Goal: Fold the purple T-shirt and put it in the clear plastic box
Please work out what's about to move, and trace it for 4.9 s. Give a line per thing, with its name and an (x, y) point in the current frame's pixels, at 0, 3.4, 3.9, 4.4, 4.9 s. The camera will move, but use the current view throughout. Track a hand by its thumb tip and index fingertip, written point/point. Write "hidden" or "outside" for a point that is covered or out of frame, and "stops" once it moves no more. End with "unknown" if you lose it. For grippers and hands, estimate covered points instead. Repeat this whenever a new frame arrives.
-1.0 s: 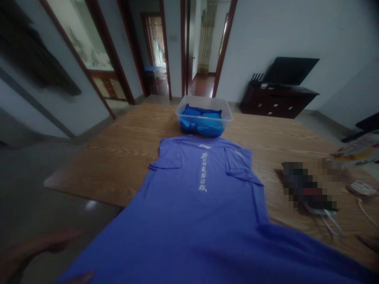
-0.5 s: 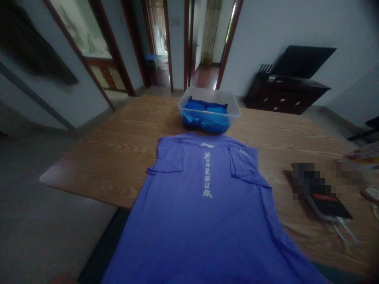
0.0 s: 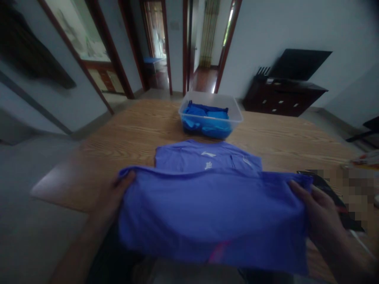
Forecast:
purple T-shirt: (213, 201) (212, 196) (212, 193) (213, 192) (207, 191)
left hand: (138, 166)/(138, 169) (166, 171)/(162, 173) (166, 162)/(160, 160) (151, 188)/(141, 191) (141, 199)/(136, 199)
right hand: (285, 183)/(286, 188) (261, 188)/(264, 179) (268, 198)/(272, 185) (270, 201)/(267, 197) (258, 161)/(260, 160)

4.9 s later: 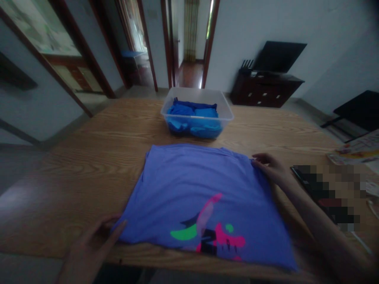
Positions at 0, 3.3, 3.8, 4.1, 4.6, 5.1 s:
purple T-shirt: (201, 201) hidden (206, 206) (207, 216) (208, 215) (203, 198)

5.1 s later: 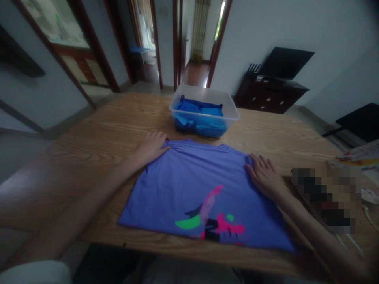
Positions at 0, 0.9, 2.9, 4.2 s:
purple T-shirt: (204, 193) (205, 185) (176, 188) (174, 188)
left hand: (171, 144)/(169, 140) (262, 240)/(258, 226) (146, 210)/(135, 192) (131, 194)/(131, 181)
right hand: (247, 165)/(248, 155) (257, 158)/(248, 150) (171, 149)/(171, 146) (172, 143)/(170, 139)

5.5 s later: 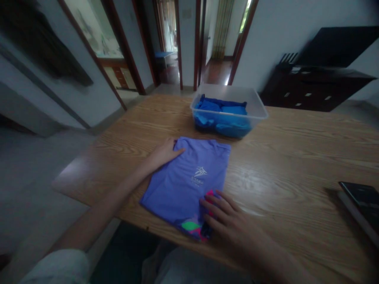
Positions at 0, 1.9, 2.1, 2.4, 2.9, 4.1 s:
purple T-shirt: (188, 185) (240, 217) (242, 217) (244, 210) (246, 195) (242, 189)
left hand: (184, 149)/(179, 142) (204, 252)/(224, 233) (204, 252)/(223, 236) (196, 224)/(206, 204) (217, 172)/(217, 171) (237, 192)/(241, 173)
right hand: (208, 235)/(200, 218) (298, 276)/(276, 247) unknown

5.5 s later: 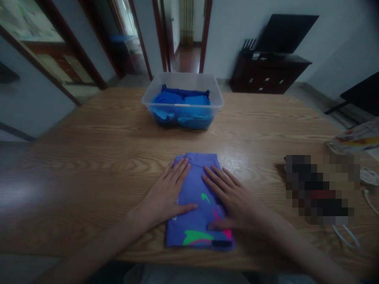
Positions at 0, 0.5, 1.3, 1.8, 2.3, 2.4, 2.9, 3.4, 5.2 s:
purple T-shirt: (199, 202) (197, 201) (198, 201) (199, 201) (199, 200) (197, 189) (196, 179) (199, 182) (202, 186)
left hand: (197, 212)/(192, 165) (188, 237)/(190, 172) (184, 238)/(183, 179) (187, 170)/(189, 154) (190, 171)/(193, 159) (192, 165)/(193, 154) (191, 155)/(194, 152) (190, 170)/(191, 165) (192, 176)/(194, 175)
right hand: (209, 230)/(203, 176) (212, 233)/(205, 174) (208, 228)/(207, 177) (211, 172)/(211, 150) (213, 169)/(211, 166) (214, 164)/(209, 159) (207, 163)/(204, 159) (208, 174)/(207, 160) (211, 175)/(206, 176)

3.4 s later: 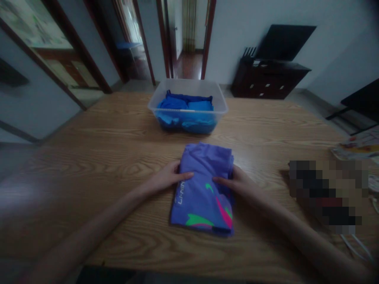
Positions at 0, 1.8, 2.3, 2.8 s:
purple T-shirt: (204, 188) (207, 192) (215, 191) (217, 196)
left hand: (195, 175)/(195, 170) (197, 182)/(198, 180) (203, 175)/(201, 171) (190, 183)/(199, 176)
right hand: (213, 180)/(211, 165) (216, 181)/(210, 181) (224, 178)/(217, 182) (226, 182)/(221, 177)

